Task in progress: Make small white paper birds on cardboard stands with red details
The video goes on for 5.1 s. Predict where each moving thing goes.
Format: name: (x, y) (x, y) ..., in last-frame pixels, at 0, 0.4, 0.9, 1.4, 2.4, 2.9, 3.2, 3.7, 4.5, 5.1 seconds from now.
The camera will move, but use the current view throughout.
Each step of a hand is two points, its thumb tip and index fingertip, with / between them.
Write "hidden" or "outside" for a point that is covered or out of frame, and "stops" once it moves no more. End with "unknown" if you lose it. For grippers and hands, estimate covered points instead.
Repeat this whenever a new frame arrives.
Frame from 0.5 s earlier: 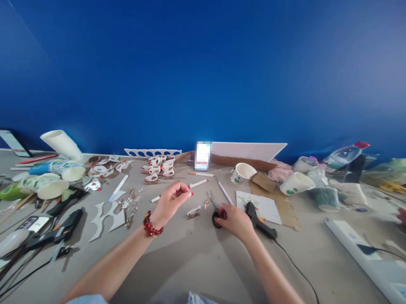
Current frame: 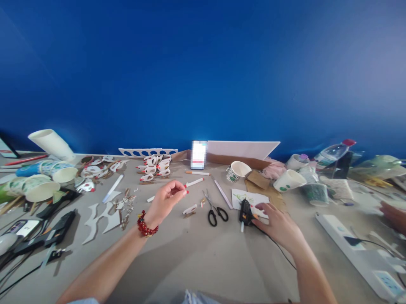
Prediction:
black hot glue gun: (247, 215) (248, 215) (281, 200) (218, 192) (217, 193) (217, 194) (217, 194) (216, 199) (216, 203) (215, 203)
left hand: (186, 191)/(185, 193) (187, 191)/(185, 194) (187, 191)/(186, 194) (181, 194)/(186, 194) (187, 197)/(187, 204) (189, 197)/(187, 204) (189, 199)/(187, 204) (187, 199)/(186, 203) stops
right hand: (254, 217)/(255, 210) (256, 223)/(252, 215) (282, 205)/(268, 204) (220, 202)/(216, 206) (215, 206)/(220, 214) (217, 207)/(222, 216) (219, 208)/(222, 216) (219, 211)/(216, 207) (219, 213)/(224, 215) (218, 213)/(222, 215)

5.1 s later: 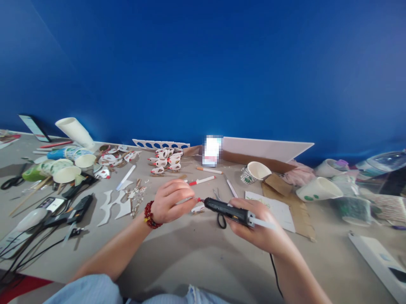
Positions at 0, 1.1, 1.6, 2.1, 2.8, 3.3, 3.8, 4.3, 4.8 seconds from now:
black hot glue gun: (231, 212) (227, 216) (271, 193) (280, 228) stops
small red paper beak: (199, 199) (198, 199) (192, 186) (194, 185) (191, 201) (205, 194) stops
white paper bird on cardboard stand: (198, 208) (198, 208) (198, 208) (198, 208) (198, 209) (218, 198) stops
left hand: (195, 199)/(195, 203) (194, 201)/(196, 203) (187, 189)/(191, 191) (188, 186)/(192, 187) (189, 199)/(188, 202) (204, 193)/(199, 196) stops
right hand: (231, 219)/(235, 222) (230, 224)/(229, 218) (263, 199)/(265, 201) (284, 238)/(286, 230) (204, 208)/(202, 202) (221, 194)/(221, 193) stops

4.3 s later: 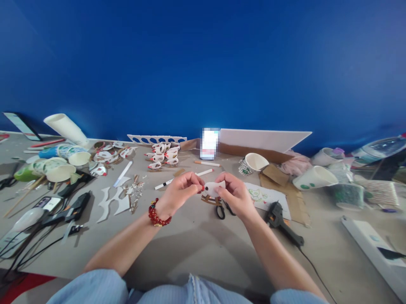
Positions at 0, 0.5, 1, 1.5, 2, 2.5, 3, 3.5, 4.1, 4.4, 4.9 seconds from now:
left hand: (202, 187)/(197, 189) (202, 187)/(197, 189) (202, 186)/(199, 188) (202, 186)/(204, 186) (204, 188)/(203, 187) (204, 187)/(202, 188) (204, 187)/(204, 188) (205, 189)/(203, 189) (203, 188)/(203, 189) (205, 189)/(202, 189) (196, 182)/(199, 179)

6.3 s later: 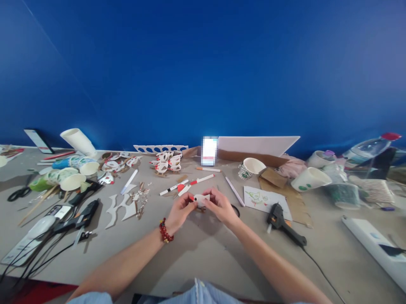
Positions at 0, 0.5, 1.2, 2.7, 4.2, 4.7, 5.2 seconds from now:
right hand: (203, 201)/(202, 198) (205, 208)/(205, 200) (205, 210)/(205, 201) (208, 207)/(209, 199) (207, 211)/(205, 206) (208, 208)/(207, 206) (209, 206)/(208, 206)

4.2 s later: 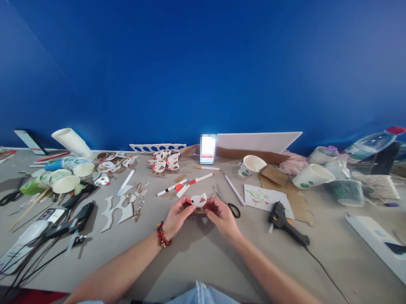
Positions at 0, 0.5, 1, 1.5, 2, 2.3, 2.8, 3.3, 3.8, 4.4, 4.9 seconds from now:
right hand: (206, 211)/(204, 207) (207, 208)/(206, 206) (208, 206)/(207, 206) (209, 206)/(207, 205) (208, 207)/(207, 205) (208, 207)/(207, 205) (207, 206)/(208, 205) (208, 207)/(208, 205) (208, 210)/(207, 206) (207, 210)/(208, 200) (205, 210)/(206, 207)

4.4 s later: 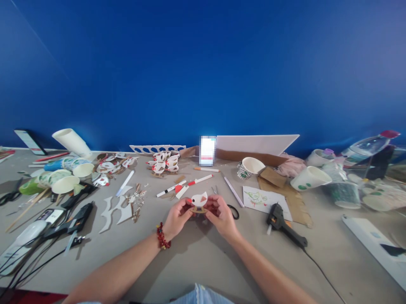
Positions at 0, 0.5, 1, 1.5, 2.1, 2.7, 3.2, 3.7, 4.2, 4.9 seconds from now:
small red paper beak: (189, 200) (190, 200) (188, 205) (191, 209) hidden hidden hidden hidden hidden hidden
white paper bird on cardboard stand: (199, 201) (200, 202) (198, 205) (199, 207) (196, 205) (158, 179) (166, 173) (170, 169) (170, 165) hidden
left hand: (195, 208)/(194, 207) (193, 211)/(195, 202) (195, 207)/(196, 207) (198, 213)/(198, 203) (190, 203)/(192, 203) (158, 177)/(160, 177) (167, 172)/(168, 173) (170, 169)/(171, 169) (170, 167)/(171, 166) (180, 185)/(181, 180)
right hand: (206, 211)/(208, 201) (204, 211)/(205, 208) (208, 213)/(205, 206) (207, 207)/(206, 208) (207, 208)/(206, 201) (204, 211)/(202, 206) (205, 211)/(201, 208) stops

